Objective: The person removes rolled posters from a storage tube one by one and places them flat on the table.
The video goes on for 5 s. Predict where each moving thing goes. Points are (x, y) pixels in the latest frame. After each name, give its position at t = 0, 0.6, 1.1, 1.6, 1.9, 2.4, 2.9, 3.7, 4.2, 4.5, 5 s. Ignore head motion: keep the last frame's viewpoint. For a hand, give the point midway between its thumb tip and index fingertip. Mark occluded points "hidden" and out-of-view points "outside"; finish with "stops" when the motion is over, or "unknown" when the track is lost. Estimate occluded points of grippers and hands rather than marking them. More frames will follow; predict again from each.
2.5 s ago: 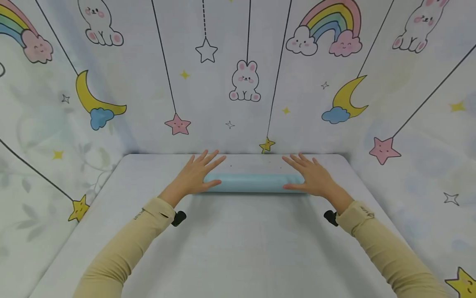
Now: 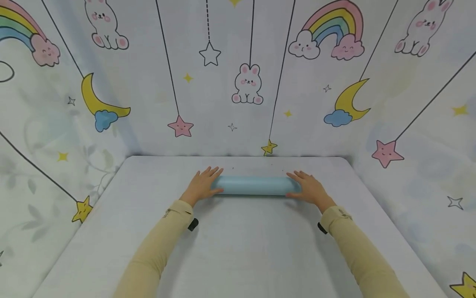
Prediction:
light blue poster tube: (254, 185) (254, 185) (255, 185) (255, 186) (255, 187) (258, 190) (261, 194) (269, 203) (273, 206) stops
left hand: (224, 180) (223, 184) (222, 184) (222, 185) (223, 186) (225, 190) (228, 195) (235, 203) (238, 208) stops

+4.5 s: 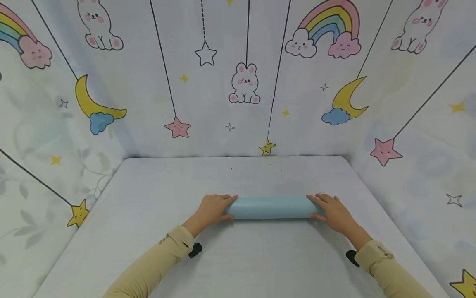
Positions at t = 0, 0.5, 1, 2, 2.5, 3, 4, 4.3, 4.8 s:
left hand: (237, 209) (237, 210) (236, 210) (237, 210) (237, 210) (236, 210) (236, 209) (235, 209) (223, 203)

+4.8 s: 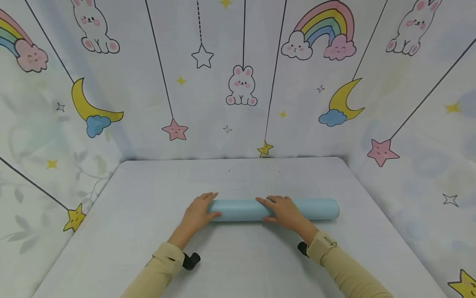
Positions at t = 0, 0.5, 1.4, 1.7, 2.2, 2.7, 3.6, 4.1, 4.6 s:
light blue poster tube: (271, 210) (271, 210) (271, 210) (271, 210) (276, 210) (281, 210) (297, 209) (305, 209) (313, 208)
white-backed poster with dark artwork: hidden hidden hidden hidden (206, 210) (208, 211) (213, 211) (217, 209) (218, 209)
left hand: (221, 205) (209, 204) (216, 210) (215, 210) (213, 208) (211, 209) (204, 208) (202, 207) (198, 206)
right hand: (261, 211) (261, 211) (261, 211) (262, 211) (267, 211) (272, 211) (288, 211) (297, 210) (304, 210)

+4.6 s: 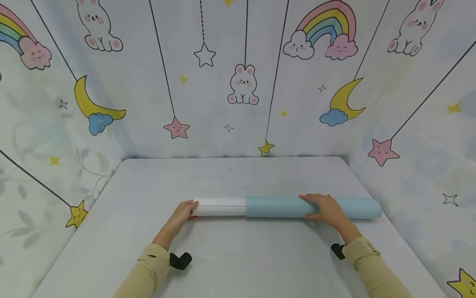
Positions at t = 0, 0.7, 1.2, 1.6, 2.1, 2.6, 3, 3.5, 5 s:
light blue poster tube: (313, 207) (316, 207) (317, 207) (317, 207) (317, 207) (317, 208) (317, 207) (318, 207) (325, 190)
left hand: (199, 204) (197, 203) (204, 193) (228, 198) (237, 205) (238, 207) (237, 208) (230, 208) (221, 209)
right hand: (305, 208) (307, 209) (308, 208) (308, 209) (308, 209) (309, 209) (310, 209) (312, 209) (322, 185)

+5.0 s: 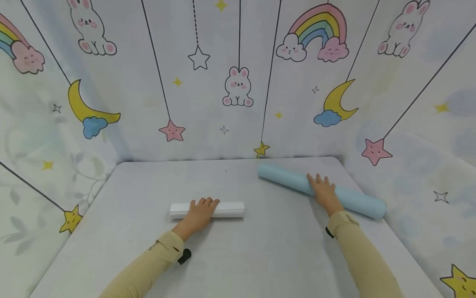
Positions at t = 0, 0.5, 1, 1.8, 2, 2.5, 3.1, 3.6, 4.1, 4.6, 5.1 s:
white-backed poster with dark artwork: (207, 210) (207, 210) (207, 211) (218, 224) (223, 225) (232, 225) (237, 225) (237, 224) (238, 224) (236, 225) (234, 226)
left hand: (217, 210) (215, 210) (213, 211) (223, 218) (226, 219) (234, 222) (236, 219) (238, 220) (236, 217) (233, 213) (230, 218)
right hand: (316, 185) (318, 180) (315, 182) (295, 185) (290, 187) (279, 192) (259, 204) (243, 220) (237, 227) (232, 231) (232, 231)

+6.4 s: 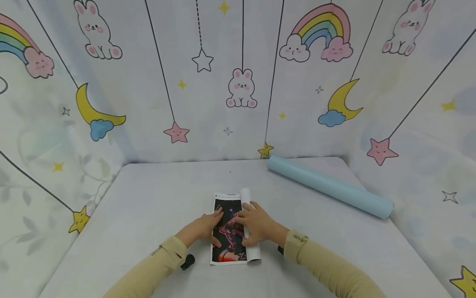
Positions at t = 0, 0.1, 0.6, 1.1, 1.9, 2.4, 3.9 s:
white-backed poster with dark artwork: (234, 228) (236, 228) (237, 228) (239, 228) (243, 228) (247, 228) (249, 228)
left hand: (224, 231) (224, 230) (222, 231) (218, 230) (215, 230) (214, 231) (210, 230)
right hand: (239, 233) (240, 233) (246, 231) (256, 232) (271, 232) (278, 230) (290, 232)

